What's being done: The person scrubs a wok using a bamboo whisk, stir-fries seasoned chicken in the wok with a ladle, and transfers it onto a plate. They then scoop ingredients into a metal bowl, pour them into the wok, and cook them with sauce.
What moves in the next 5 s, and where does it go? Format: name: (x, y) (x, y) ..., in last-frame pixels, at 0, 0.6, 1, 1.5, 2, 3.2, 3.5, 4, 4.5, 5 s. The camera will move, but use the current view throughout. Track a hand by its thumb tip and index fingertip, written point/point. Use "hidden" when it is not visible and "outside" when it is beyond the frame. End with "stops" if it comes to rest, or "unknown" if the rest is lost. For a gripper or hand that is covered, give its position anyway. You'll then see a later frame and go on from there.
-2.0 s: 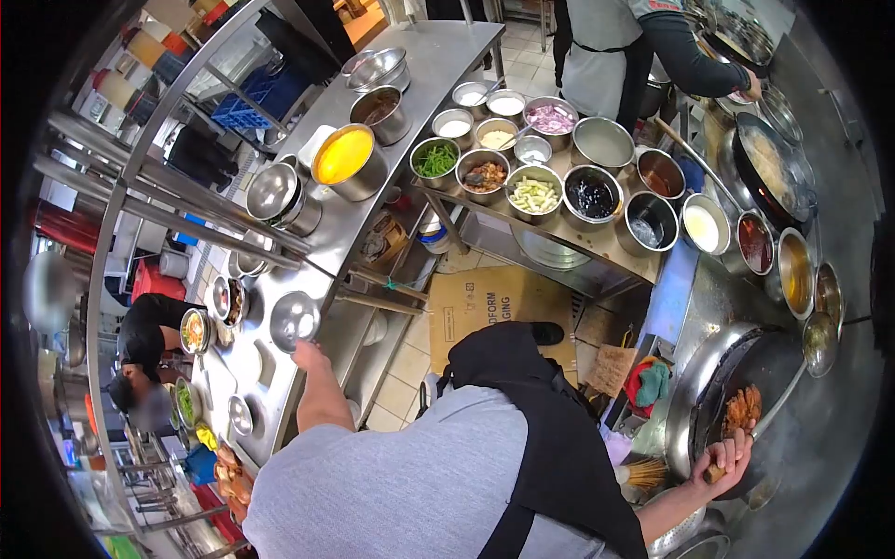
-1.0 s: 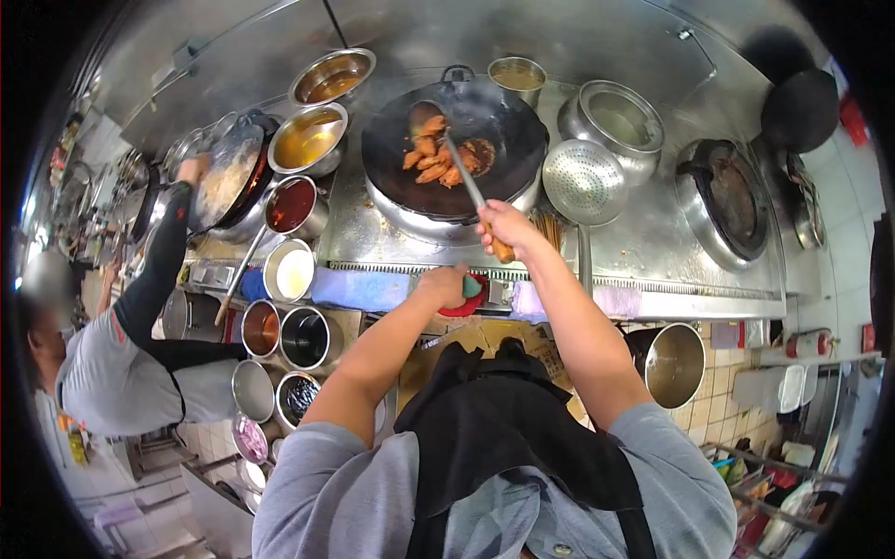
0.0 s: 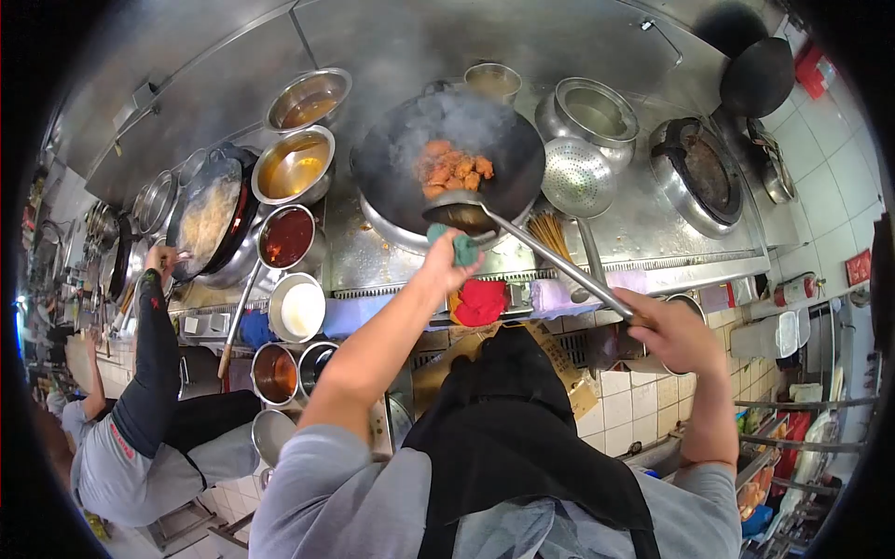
black wok with loop handles: (447, 159) (455, 180) (455, 175) (455, 173) (457, 182) (445, 154) (451, 178) (457, 191) (458, 170) (459, 173)
long steel ladle with wooden handle: (538, 252) (520, 207) (529, 233) (540, 247) (513, 200) (491, 205) (549, 260) (519, 202) (522, 213) (567, 206)
green cloth: (457, 246) (470, 260) (469, 244) (471, 256) (473, 276) (453, 229) (465, 273) (473, 296) (465, 263) (474, 252)
seasoned chicken pieces: (453, 168) (451, 190) (451, 182) (451, 171) (437, 125) (447, 167) (451, 178) (443, 143) (447, 159) (448, 166)
left hand: (462, 231)/(465, 235) (467, 236)/(462, 245) (468, 229)/(475, 235) (472, 239)/(478, 243) (479, 263)/(481, 264) (462, 213)/(467, 215) (471, 253)/(475, 257) (480, 279)/(481, 281) (473, 249)/(476, 255) (478, 235)/(482, 241)
right hand: (635, 329)/(621, 282) (587, 277)/(577, 245) (608, 287)/(589, 251) (626, 308)/(616, 275) (574, 270)/(567, 243) (545, 268)/(542, 240) (653, 342)/(636, 294) (584, 270)/(572, 236) (583, 268)/(568, 243) (620, 261)/(617, 236)

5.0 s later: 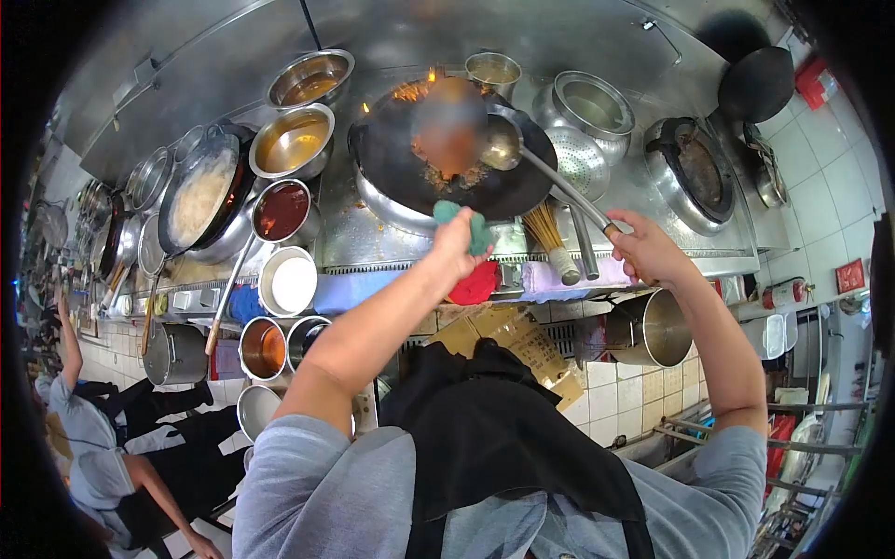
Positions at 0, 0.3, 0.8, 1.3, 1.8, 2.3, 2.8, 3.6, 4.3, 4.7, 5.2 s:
black wok with loop handles: (456, 154) (485, 172) (464, 159) (468, 163) (469, 161) (469, 164) (500, 179) (663, 440) (659, 455) (653, 459) (657, 469)
long steel ladle with wooden handle: (562, 184) (555, 191) (564, 185) (541, 207) (485, 261) (485, 264) (548, 266) (650, 558) outside outside (637, 537)
green cloth: (468, 228) (473, 271) (467, 238) (468, 253) (462, 265) (454, 269) (456, 276) (603, 442) (629, 428) (630, 429) (628, 443)
seasoned chicken pieces: (447, 143) (485, 149) (483, 137) (475, 162) (446, 177) (455, 177) (531, 158) (707, 511) outside stops
left hand: (473, 211)/(476, 217) (488, 260)/(477, 258) (470, 217)/(475, 224) (473, 239)/(474, 245) (470, 256)/(470, 257) (466, 260)/(462, 261) (468, 263)/(466, 270) (611, 443)/(603, 451) (632, 437)/(625, 437) (632, 439)/(626, 438) (630, 452)/(623, 450)
right hand: (612, 239)/(610, 216) (594, 212)/(597, 215) (623, 215)/(613, 213) (592, 235)/(580, 233) (518, 335)/(514, 326) (515, 316)/(500, 330) (546, 373)/(543, 353) outside outside outside (598, 550)/(598, 545)

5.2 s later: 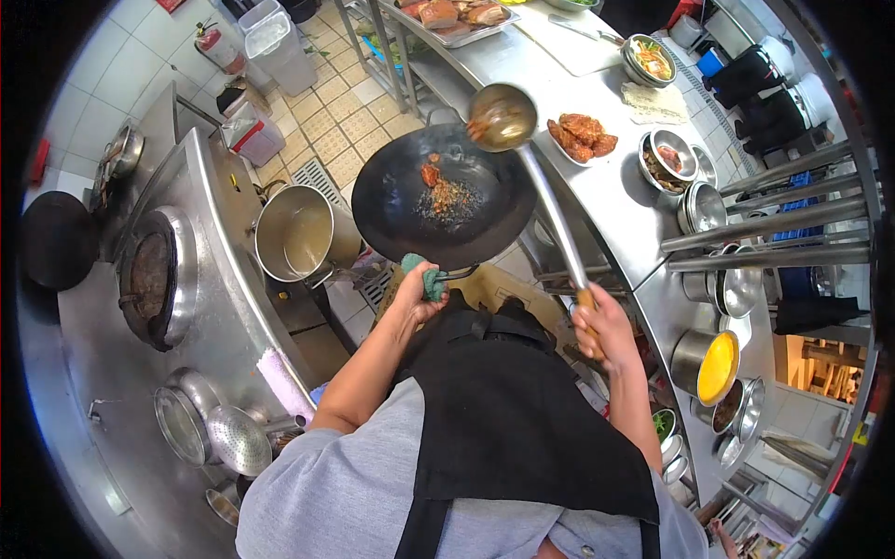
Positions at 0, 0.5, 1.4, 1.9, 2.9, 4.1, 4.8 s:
black wok with loop handles: (443, 197) (440, 210) (430, 166) (479, 77) (548, 21) (529, 15) (324, 276)
long steel ladle with wooden handle: (552, 217) (453, 258) (640, 195) (594, 159) (625, 103) (633, 215) (534, 191)
green cloth: (425, 277) (426, 280) (413, 275) (464, 186) (510, 126) (504, 107) (388, 412)
left hand: (435, 265)/(437, 273) (436, 270)/(434, 276) (423, 266)/(422, 270) (480, 176)/(476, 177) (532, 130)/(522, 122) (523, 103)/(513, 97) (377, 393)/(390, 390)
right hand: (582, 308)/(576, 286) (497, 291)/(484, 290) (625, 305)/(637, 280) (597, 255)/(606, 228) (633, 201)/(647, 176) (646, 300)/(657, 277) (605, 284)/(587, 263)

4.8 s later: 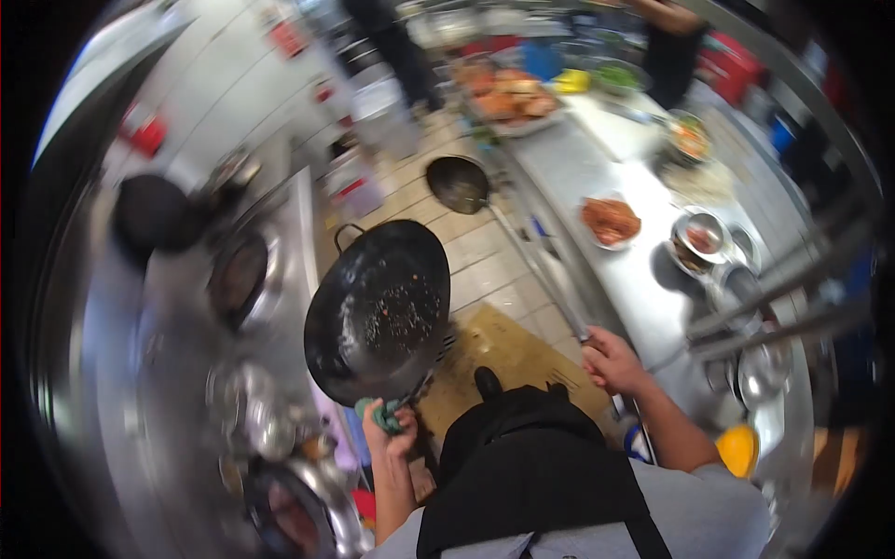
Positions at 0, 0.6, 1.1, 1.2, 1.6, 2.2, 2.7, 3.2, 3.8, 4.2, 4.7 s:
black wok with loop handles: (378, 313) (304, 529) (291, 515) stops
long steel ladle with wooden handle: (530, 264) (215, 473) (192, 511) (183, 509) (184, 470) (190, 425) (185, 491) outside (240, 529) (200, 428) (173, 434)
green cloth: (380, 415) outside (325, 540) (326, 542) (351, 503) (365, 508) stops
light orange towel: hidden (370, 519) hidden hidden hidden hidden hidden hidden hidden hidden (416, 496)
left hand: (379, 400)/(390, 401) outside/(350, 556) (312, 538)/(322, 532) (312, 547)/(321, 536) (355, 504)/(349, 513) (303, 527)/(302, 528) (305, 521)/(305, 520) (304, 522)/(306, 521) (316, 543)/(305, 551) (457, 554)/(462, 549) (405, 491)/(408, 494)
right hand: (585, 352)/(578, 332) (317, 410)/(309, 399) (253, 450)/(237, 444) (235, 455)/(221, 450) (228, 478)/(229, 481) (234, 407)/(232, 403) (201, 428)/(201, 427) (246, 473)/(249, 485) (277, 491)/(277, 488) (248, 414)/(244, 408) (182, 404)/(182, 403)

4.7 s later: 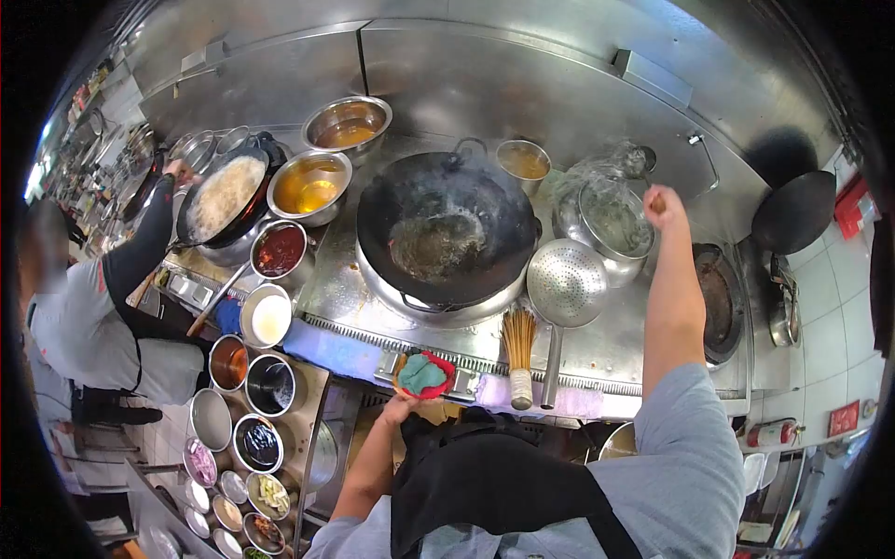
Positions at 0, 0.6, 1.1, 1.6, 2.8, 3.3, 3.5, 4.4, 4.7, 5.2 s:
black wok with loop handles: (446, 229) (446, 229) (445, 230) (449, 223) (446, 230) (443, 227) (442, 227) (435, 234) (446, 215) (385, 207)
long steel ladle with wooden handle: (647, 182) (625, 252) (584, 293) (579, 346) (557, 357) stops
bamboo whisk: (519, 356) (519, 356) (519, 356) (519, 356) (433, 194) (438, 203) (485, 240) (544, 226) (486, 287) (383, 281)
light orange towel: (403, 390) (402, 416) hidden hidden hidden hidden hidden hidden hidden hidden
left hand: (416, 399)/(410, 388) (378, 465)/(375, 464) (429, 321)/(426, 309) (439, 312)/(435, 309) (431, 308)/(426, 306) (425, 309)/(418, 307) (419, 301)/(414, 304) (369, 278)/(365, 291) (383, 235)/(372, 249) (271, 205)/(273, 219)
right hand: (652, 186)/(656, 189) (657, 262)/(661, 267) (627, 342)/(593, 321) (562, 420)/(583, 397) (436, 219)/(443, 211) (452, 232)/(457, 225) (506, 259)/(502, 242) (553, 273)/(566, 259) (508, 334)/(518, 310) (404, 324)/(408, 300)

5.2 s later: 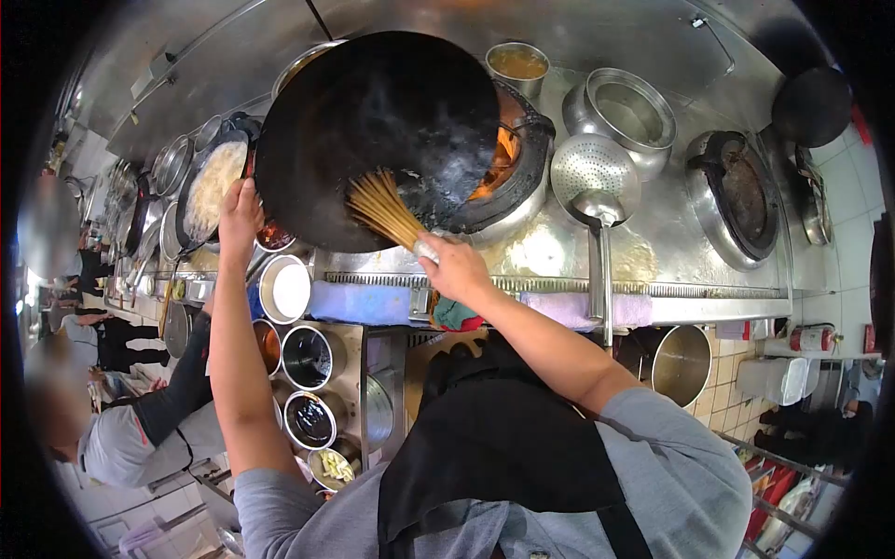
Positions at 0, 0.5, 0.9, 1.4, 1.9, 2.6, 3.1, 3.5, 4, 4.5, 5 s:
black wok with loop handles: (378, 141) (445, 155) (440, 151) (444, 151) (450, 149) stops
long steel ladle with wooden handle: (606, 277) (606, 277) (606, 277) (606, 277) (606, 277) (606, 277) (620, 270) (403, 170) (304, 185) (482, 190) (510, 200)
bamboo whisk: (393, 218) (566, 91) (477, 70) (481, 93) (463, 135) (562, 269) (556, 276) stops
left hand: (248, 179)/(254, 193) (389, 218)/(390, 232) (426, 223)/(428, 228) (429, 225)/(432, 230) (428, 222)/(432, 232) (439, 350)/(435, 361) (411, 367)/(408, 371) (396, 390)/(394, 393) (404, 422)/(407, 433) (406, 399)/(408, 407) (454, 424)/(454, 429)
right hand: (425, 259)/(424, 232) (603, 141)/(609, 110) (487, 95)/(498, 79) (494, 115)/(499, 105) (488, 155)/(492, 150) (580, 304)/(581, 280) (619, 324)/(631, 305) (433, 234)/(431, 208) (324, 197)/(326, 200) (515, 232)/(513, 222) (565, 259)/(557, 224)

